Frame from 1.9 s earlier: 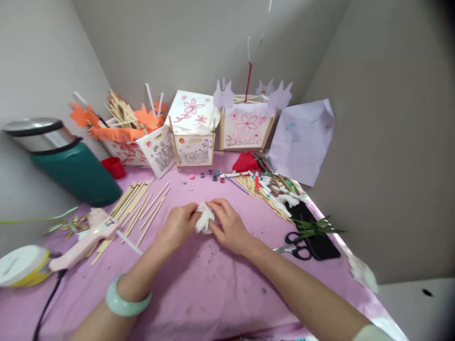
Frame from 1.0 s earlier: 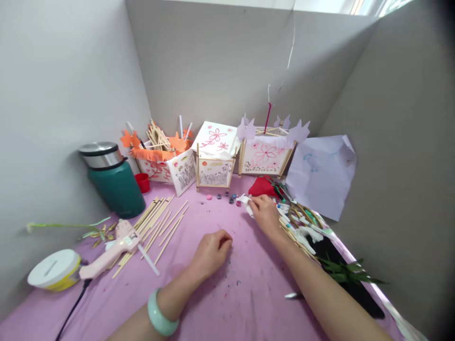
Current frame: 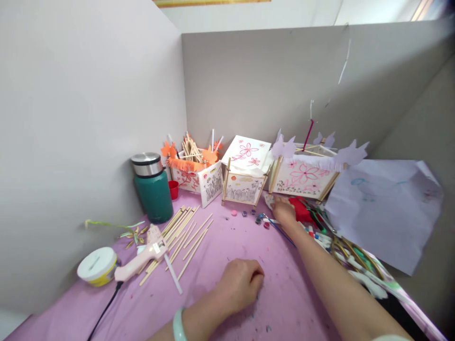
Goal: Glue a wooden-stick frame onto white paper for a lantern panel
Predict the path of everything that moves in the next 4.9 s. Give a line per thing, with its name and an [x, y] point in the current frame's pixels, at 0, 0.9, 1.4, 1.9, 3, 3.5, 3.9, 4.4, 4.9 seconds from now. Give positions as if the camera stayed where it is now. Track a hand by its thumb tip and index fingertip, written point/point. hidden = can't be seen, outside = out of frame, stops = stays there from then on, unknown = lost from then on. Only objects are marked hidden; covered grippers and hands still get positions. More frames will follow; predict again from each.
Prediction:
white panel with red flower drawing: [247, 152] [244, 152] [239, 148] [233, 144] [194, 187] stops
white tissue paper sheet: hidden hidden hidden hidden [249, 161] [249, 161] [246, 160] [242, 143] [246, 131]
right hand: [275, 203]/[275, 198] [249, 160]/[253, 155] unknown

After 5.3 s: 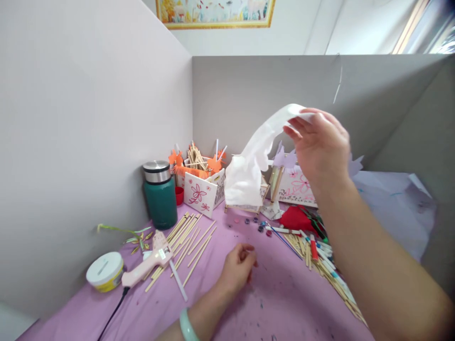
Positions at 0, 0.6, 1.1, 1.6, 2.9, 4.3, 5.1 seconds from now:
white tissue paper sheet: [257, 152] [277, 315] [268, 302] [267, 302] [278, 322] [292, 295] [276, 294]
loose white tissue: [240, 189] [240, 189] [250, 146] [248, 172] [243, 171] [253, 175] [253, 175]
left hand: [256, 253]/[255, 251] [259, 278]/[261, 260] [257, 283]/[265, 269] [257, 281]/[265, 268] [258, 278]/[264, 266] [255, 262]/[251, 273] [250, 265]/[250, 271]
right hand: [314, 113]/[293, 112] [278, 227]/[274, 218] [252, 136]/[251, 129] [251, 174]/[253, 166] [250, 173]/[244, 169] [324, 285]/[329, 298] [294, 261]/[290, 264]

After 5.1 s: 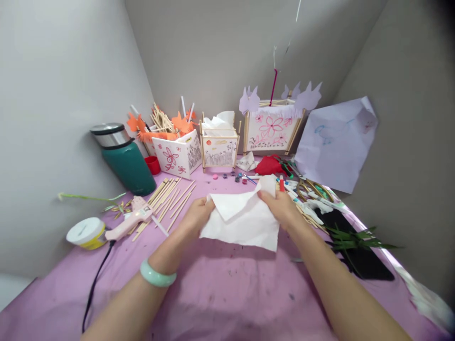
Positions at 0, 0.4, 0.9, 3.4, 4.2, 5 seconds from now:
white tissue paper sheet: [242, 218] [230, 245] [233, 235] [238, 248] stops
left hand: [220, 203]/[222, 208] [196, 235]/[191, 232] [225, 239]/[229, 225] [203, 280]/[213, 267] [201, 220]/[202, 217] [233, 238]/[243, 228]
right hand: [259, 193]/[257, 198] [249, 218]/[260, 206] [256, 238]/[264, 219] unknown

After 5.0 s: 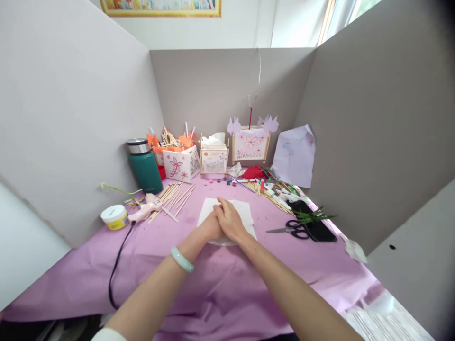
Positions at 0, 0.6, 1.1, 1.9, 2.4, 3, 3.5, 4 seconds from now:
left hand: [225, 221]/[232, 215] [230, 222]/[226, 211] [225, 212]/[224, 203] [224, 213]/[215, 203] [223, 213]/[215, 203] [224, 214]/[215, 204] [210, 197]/[211, 197] [211, 191]/[207, 188]
right hand: [218, 206]/[217, 199] [227, 215]/[234, 206] [225, 205]/[228, 200] [226, 210]/[233, 202] [228, 210]/[232, 202] unknown

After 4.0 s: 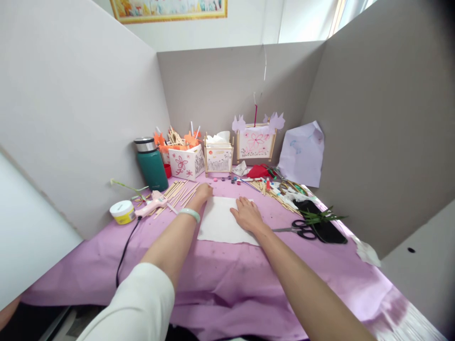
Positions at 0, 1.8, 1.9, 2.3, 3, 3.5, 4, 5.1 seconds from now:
black-handled scissors: [298, 229] [298, 229] [298, 229] [298, 229] [295, 229] [284, 194] [263, 186] [263, 186]
left hand: [215, 188]/[211, 186] [210, 278]/[214, 273] [239, 330]/[239, 314] [246, 338]/outside [237, 227]/[239, 219] [237, 228]/[231, 213] [226, 219]/[230, 210] [208, 240]/[210, 243]

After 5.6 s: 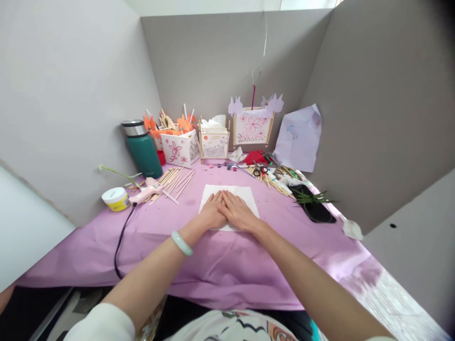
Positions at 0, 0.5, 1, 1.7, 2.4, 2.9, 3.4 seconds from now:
thin wooden stick: hidden hidden hidden hidden [177, 174] [177, 167] [176, 160]
left hand: [231, 213]/[233, 197] [222, 194]/[222, 185] [219, 199]/[211, 189] [207, 191]/[203, 190] [181, 181]/[177, 178] [181, 169]/[177, 170] [179, 162]/[179, 165]
right hand: [217, 206]/[221, 193] [224, 191]/[226, 183] [237, 193]/[245, 186] [241, 190]/[241, 193] [239, 194]/[240, 196] stops

